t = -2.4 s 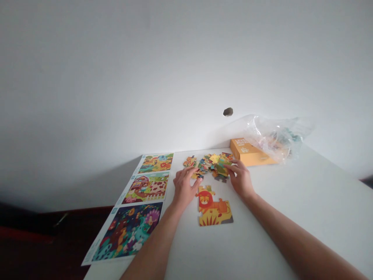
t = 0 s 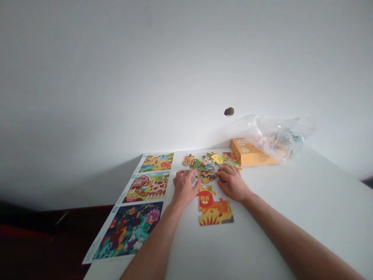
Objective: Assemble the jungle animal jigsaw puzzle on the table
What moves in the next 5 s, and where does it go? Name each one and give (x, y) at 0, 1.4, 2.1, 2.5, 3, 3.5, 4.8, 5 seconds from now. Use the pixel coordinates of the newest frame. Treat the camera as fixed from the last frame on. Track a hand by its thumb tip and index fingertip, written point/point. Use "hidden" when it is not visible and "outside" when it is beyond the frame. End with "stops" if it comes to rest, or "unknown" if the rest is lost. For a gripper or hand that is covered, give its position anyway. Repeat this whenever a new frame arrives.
small stack of colorful puzzle pieces: (207, 167) (207, 167) (204, 166) (205, 163) (198, 172) (198, 170) stops
left hand: (198, 180)/(197, 171) (200, 181)/(202, 174) (192, 177)/(191, 165) (194, 177)/(194, 168) (194, 176)/(195, 169) (191, 168)/(195, 164) (197, 171)/(192, 167) (193, 168)/(192, 168)
right hand: (219, 180)/(214, 175) (220, 179)/(215, 175) (205, 175)/(204, 164) (211, 164)/(208, 162) (207, 170)/(202, 169) (206, 172)/(201, 172) (205, 170)/(209, 170) (204, 171)/(209, 171)

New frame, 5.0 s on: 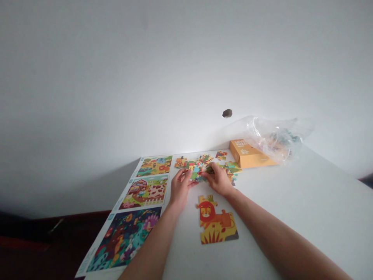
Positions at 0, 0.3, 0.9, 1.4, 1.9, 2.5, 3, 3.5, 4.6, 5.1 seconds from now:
left hand: (192, 171)/(191, 172) (186, 169)/(183, 171) (188, 171)/(183, 170) (193, 173)/(189, 168) (191, 171)/(189, 167) (191, 171)/(187, 167) (201, 178)/(200, 171) (201, 175)/(197, 169) (195, 175)/(193, 171) (194, 176)/(194, 172)
right hand: (203, 174)/(208, 173) (206, 171)/(209, 169) (207, 171)/(209, 168) (206, 172)/(207, 168) (207, 171)/(209, 167) (209, 168)/(212, 164) (203, 174)/(204, 166) (206, 176)/(202, 166) (205, 172)/(200, 168) (204, 173)/(199, 171)

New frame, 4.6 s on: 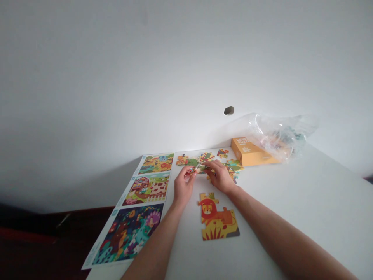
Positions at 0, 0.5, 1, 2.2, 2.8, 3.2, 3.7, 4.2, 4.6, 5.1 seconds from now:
left hand: (196, 172)/(194, 168) (195, 174)/(195, 170) (196, 173)/(194, 166) (196, 179)/(197, 169) (191, 177)/(195, 171) (192, 178)/(195, 172) (194, 179)/(198, 173) (192, 178)/(194, 172) stops
right hand: (207, 170)/(202, 165) (205, 171)/(201, 169) (204, 172)/(202, 170) (217, 162)/(212, 162) (217, 166)/(216, 162) (214, 167)/(214, 163) (214, 170)/(214, 165) (214, 172)/(212, 162) (215, 175)/(212, 160) (216, 165)/(219, 156)

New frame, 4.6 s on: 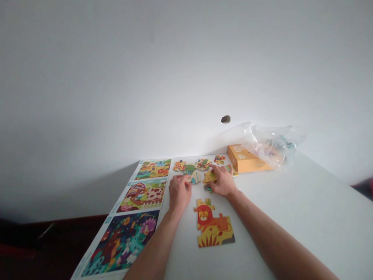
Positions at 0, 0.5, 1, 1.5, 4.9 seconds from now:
right hand: (212, 181)/(210, 166) (214, 172)/(217, 162) (207, 171)/(208, 162) (206, 172)/(207, 168) (227, 155)/(226, 147)

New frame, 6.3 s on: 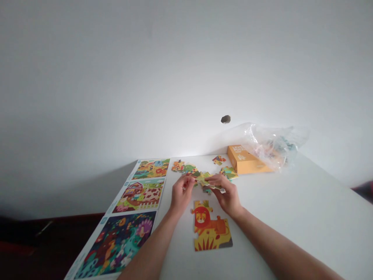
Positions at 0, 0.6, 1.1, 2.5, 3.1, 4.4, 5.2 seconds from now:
blue and cream puzzle piece: (195, 177) (192, 174) (198, 182) (199, 177) (195, 182) stops
left hand: (193, 179)/(194, 185) (195, 180)/(195, 188) (189, 178)/(190, 177) (197, 180)/(193, 180) (189, 182)/(190, 177) (188, 180)/(184, 174) (195, 189)/(194, 178)
right hand: (211, 187)/(209, 186) (214, 186)/(204, 185) (211, 182)/(214, 176) (216, 177)/(219, 176) (215, 176)/(216, 170) (203, 194)/(200, 185) (205, 191)/(203, 183)

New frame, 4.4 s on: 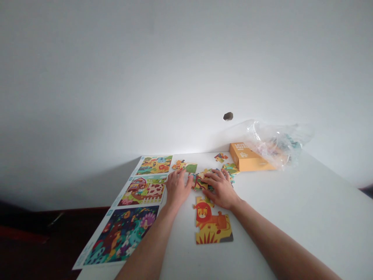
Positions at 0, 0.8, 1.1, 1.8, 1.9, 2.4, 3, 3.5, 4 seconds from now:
blue and cream puzzle piece: (194, 180) (194, 179) (196, 181) (191, 177) (191, 178) (190, 170) (191, 171) (191, 171) hidden
green and brown patterned puzzle piece: (203, 181) (205, 180) (210, 177) (209, 177) (210, 177) (209, 177) (209, 176) (206, 179) (203, 178)
left hand: (190, 176)/(186, 170) (197, 185)/(196, 174) (195, 182)/(194, 172) (185, 177)/(183, 170) (194, 181)/(191, 172) (183, 179)/(187, 173) (181, 180)/(188, 173) (189, 175)/(189, 169) (198, 184)/(198, 173)
right hand: (204, 190)/(201, 181) (207, 187)/(205, 179) (211, 182)/(209, 175) (210, 182)/(210, 175) (210, 182)/(210, 175) (210, 182)/(210, 175) (211, 181)/(210, 175) (207, 187)/(209, 171) (210, 188)/(209, 172)

